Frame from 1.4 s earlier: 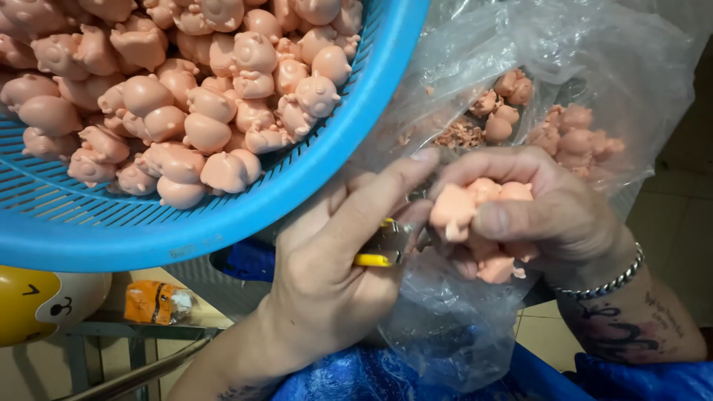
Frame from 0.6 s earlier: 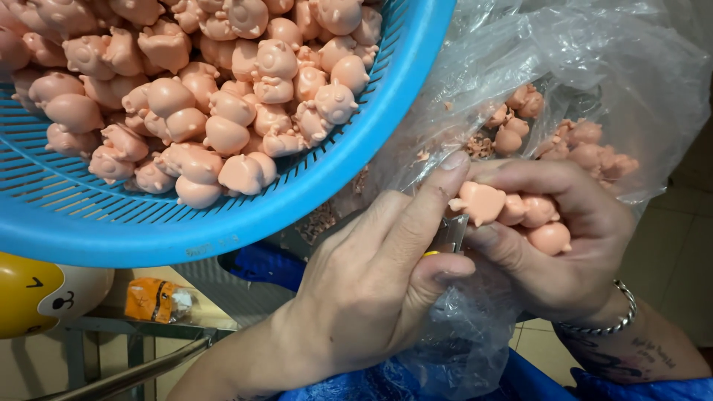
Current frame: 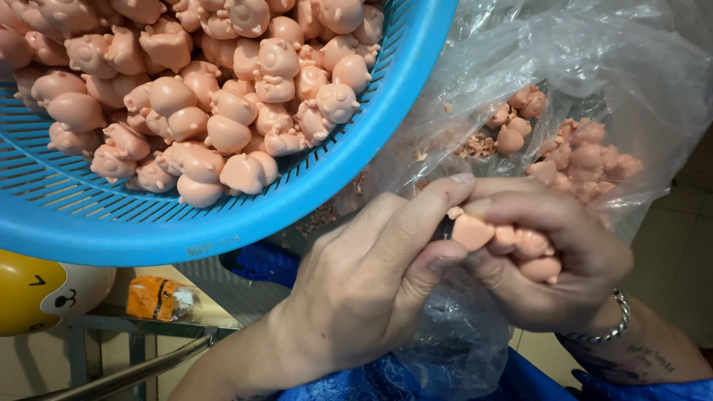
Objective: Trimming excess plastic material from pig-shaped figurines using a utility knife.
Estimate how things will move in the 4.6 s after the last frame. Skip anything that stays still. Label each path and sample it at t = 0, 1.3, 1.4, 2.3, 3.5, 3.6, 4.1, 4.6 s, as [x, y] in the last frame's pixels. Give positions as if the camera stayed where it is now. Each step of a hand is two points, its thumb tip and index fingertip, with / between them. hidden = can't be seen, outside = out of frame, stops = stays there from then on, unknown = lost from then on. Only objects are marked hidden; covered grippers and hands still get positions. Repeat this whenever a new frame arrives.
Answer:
yellow utility knife: [442, 232] [451, 251] [451, 250] [448, 257] [389, 219] [379, 218] [403, 229] [419, 222]
handful of pink pig figurines: [527, 251] [534, 224] [535, 226] [538, 231] [670, 44] outside [524, 217] [517, 210]
pink pig figurine: [471, 231] [480, 223] [476, 226] [474, 234] [291, 31] [269, 6] [179, 52] [179, 52]
pink pig figurine: hidden hidden hidden hidden hidden hidden [486, 156] [466, 178]
left hand: [459, 248]/[454, 182] [470, 271]/[456, 173] [467, 269]/[449, 173] [457, 284]/[454, 188] [400, 245]/[406, 167] [391, 252]/[386, 181] [430, 259]/[425, 175] [426, 249]/[414, 155]
right hand: [461, 254]/[485, 209] [511, 228]/[490, 191] [508, 231]/[487, 197] [502, 240]/[484, 204] [526, 76]/[443, 7] [535, 66]/[448, 12] [512, 164]/[451, 125] [482, 220]/[462, 157]

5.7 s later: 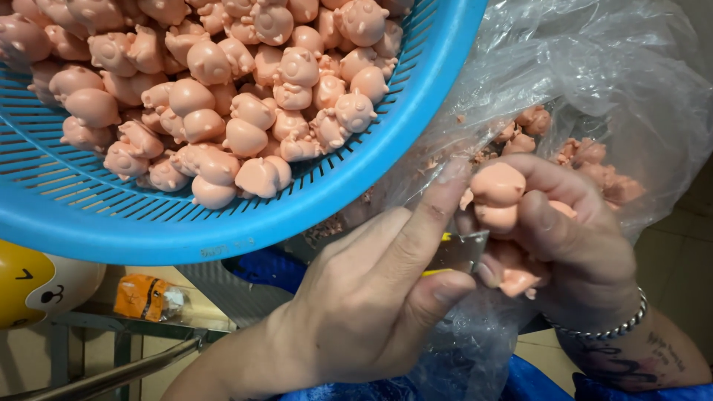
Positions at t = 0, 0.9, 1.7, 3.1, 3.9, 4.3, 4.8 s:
yellow utility knife: [457, 253] [461, 254] [458, 252] [447, 243] [433, 231] stops
handful of pink pig figurines: [526, 256] [524, 258] [528, 255] [586, 204] [523, 245] [521, 251] [532, 257]
pink pig figurine: [496, 196] [489, 218] [484, 218] [546, 126] hidden hidden hidden
pink pig figurine: hidden hidden hidden hidden [480, 189] [475, 208] [476, 191]
left hand: [463, 280]/[453, 180] [471, 277]/[454, 178] [460, 277]/[453, 184] [446, 273]/[456, 183] [438, 256]/[439, 168] [436, 256]/[436, 178] [432, 261]/[431, 166]
right hand: [534, 205]/[480, 183] [533, 220]/[481, 181] [521, 223]/[481, 176] [584, 155]/[505, 82] [488, 223]/[475, 171] [484, 245]/[480, 186] [532, 192]/[485, 146]

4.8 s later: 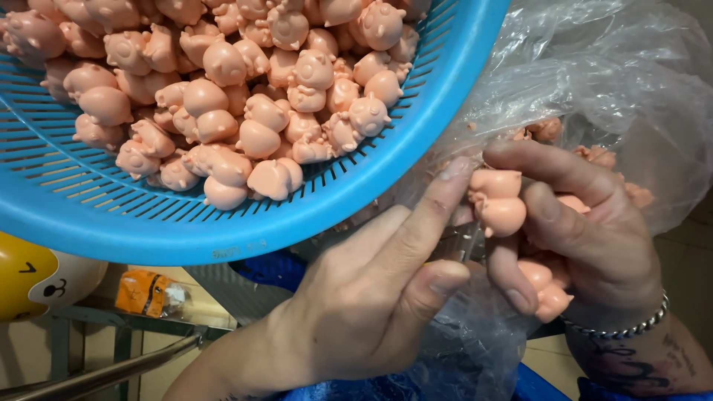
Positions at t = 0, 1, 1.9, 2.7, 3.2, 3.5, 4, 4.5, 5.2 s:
yellow utility knife: [459, 243] [463, 246] [457, 252] [441, 249] [448, 241] [454, 253] [460, 253] [459, 253] [466, 263]
handful of pink pig figurines: [548, 267] [547, 258] [558, 260] [571, 277] [546, 269] [540, 274] [515, 291] [525, 293] [542, 298]
pink pig figurine: [497, 202] [492, 214] [492, 225] [236, 63] stops
pink pig figurine: hidden hidden hidden [529, 205] [506, 204] [495, 215] [483, 216] [498, 228] [504, 226]
left hand: [454, 273]/[453, 176] [460, 269]/[461, 183] [452, 277]/[461, 187] [437, 283]/[448, 185] [447, 276]/[451, 182] [451, 288]/[459, 196] [458, 280]/[462, 185] [467, 276]/[467, 197] [467, 292]/[468, 195]
right hand: [550, 202]/[502, 155] [506, 249]/[493, 168] [504, 258]/[498, 181] [547, 166]/[491, 158] [546, 199]/[471, 163] [496, 264]/[493, 174] [497, 247]/[496, 157] [489, 257]/[507, 200] [545, 225]/[497, 181]

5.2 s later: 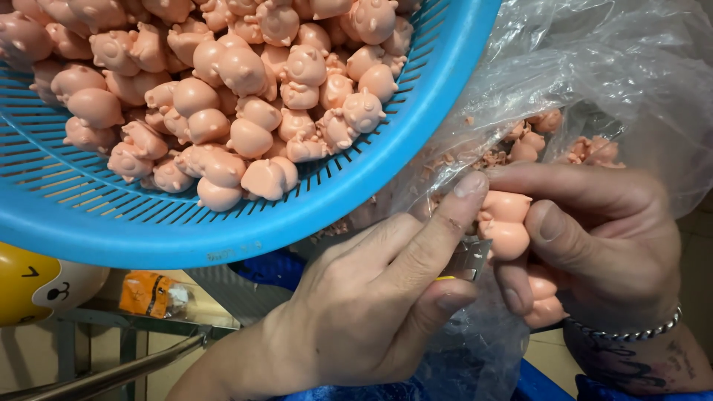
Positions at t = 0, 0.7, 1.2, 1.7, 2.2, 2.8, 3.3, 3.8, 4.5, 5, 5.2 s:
yellow utility knife: [466, 262] [466, 270] [464, 271] [461, 273] [432, 250] [456, 286] [410, 262] [484, 254] [480, 243] [467, 225] [481, 253]
handful of pink pig figurines: [543, 295] [547, 296] [547, 297] [557, 296] [574, 139] [508, 224] [551, 246] [550, 240] [549, 232] [566, 228] hidden
pink pig figurine: [504, 224] [505, 235] [498, 240] [500, 242] outside [304, 20] stops
pink pig figurine: hidden hidden hidden hidden hidden [513, 188] [481, 245] [527, 203] [500, 212] stops
left hand: [467, 291]/[467, 193] [467, 298]/[463, 200] [464, 298]/[471, 201] [456, 298]/[472, 207] [430, 293]/[434, 185] [516, 287]/[488, 195] [468, 267]/[417, 149] [496, 282]/[487, 189] [483, 267]/[472, 179] [463, 256]/[456, 169] [491, 277]/[471, 182]
right hand: [545, 222]/[496, 179] [544, 235]/[516, 197] [536, 245]/[511, 211] [537, 239]/[509, 206] outside [529, 154]/[499, 137] [510, 288]/[463, 220] [568, 217]/[518, 164] [503, 250]/[508, 187] [527, 229]/[524, 158] [542, 222]/[515, 174]

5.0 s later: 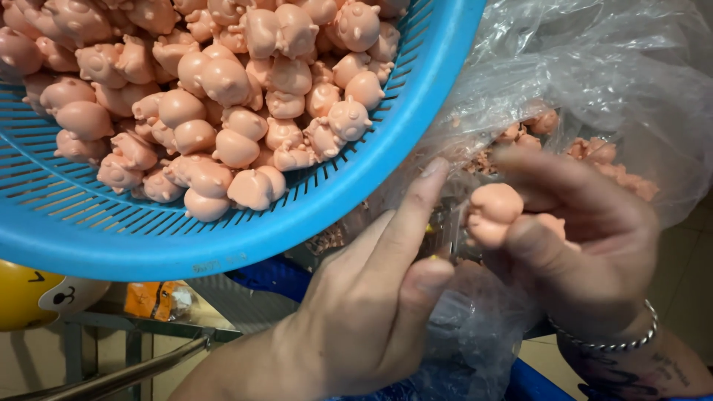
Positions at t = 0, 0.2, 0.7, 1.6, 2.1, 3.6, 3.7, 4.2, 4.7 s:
yellow utility knife: [442, 234] [457, 262] [463, 264] [452, 264] [437, 252] [440, 248] [441, 245] [445, 253] [449, 254]
handful of pink pig figurines: [554, 231] hidden hidden hidden [620, 117] hidden hidden hidden hidden
left hand: [438, 266]/[432, 176] [467, 287]/[448, 189] [467, 285]/[454, 191] [449, 290]/[454, 191] [438, 287]/[435, 179] [440, 273]/[441, 187] [443, 271]/[439, 186] [450, 285]/[442, 183] [455, 281]/[447, 183]
right hand: [515, 232]/[511, 159] [529, 225]/[502, 175] [533, 231]/[504, 185] [530, 229]/[504, 183] outside/[549, 54] [474, 251]/[486, 183] [469, 246]/[486, 186] [511, 211]/[481, 159] [518, 216]/[485, 171]

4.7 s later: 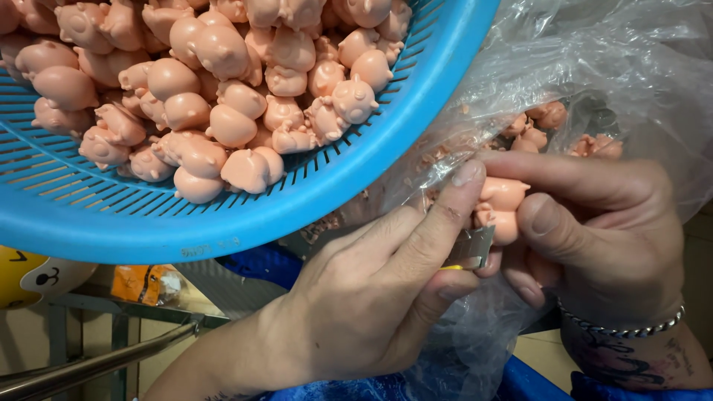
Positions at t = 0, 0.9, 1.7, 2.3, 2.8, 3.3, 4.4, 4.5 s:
yellow utility knife: [468, 251] [469, 253] [443, 256] [453, 238] [465, 265] [463, 245] [462, 230] [459, 225]
pink pig figurine: [499, 208] [500, 215] [311, 98] [307, 77] stops
pink pig figurine: hidden hidden [628, 167] [498, 170] [521, 168] [523, 195] [500, 219] [503, 196]
left hand: [472, 279]/[469, 175] [466, 275]/[472, 182] [442, 292]/[444, 177] [464, 268]/[467, 158] [480, 296]/[492, 196] [475, 276]/[463, 165] [463, 263]/[463, 174] [460, 258]/[459, 165]
right hand: [537, 214]/[503, 165] [528, 218]/[500, 167] [644, 68]/[593, 119] [507, 214]/[493, 126] [560, 176]/[520, 131] [515, 229]/[525, 161] [485, 239]/[500, 179] [514, 222]/[514, 154]

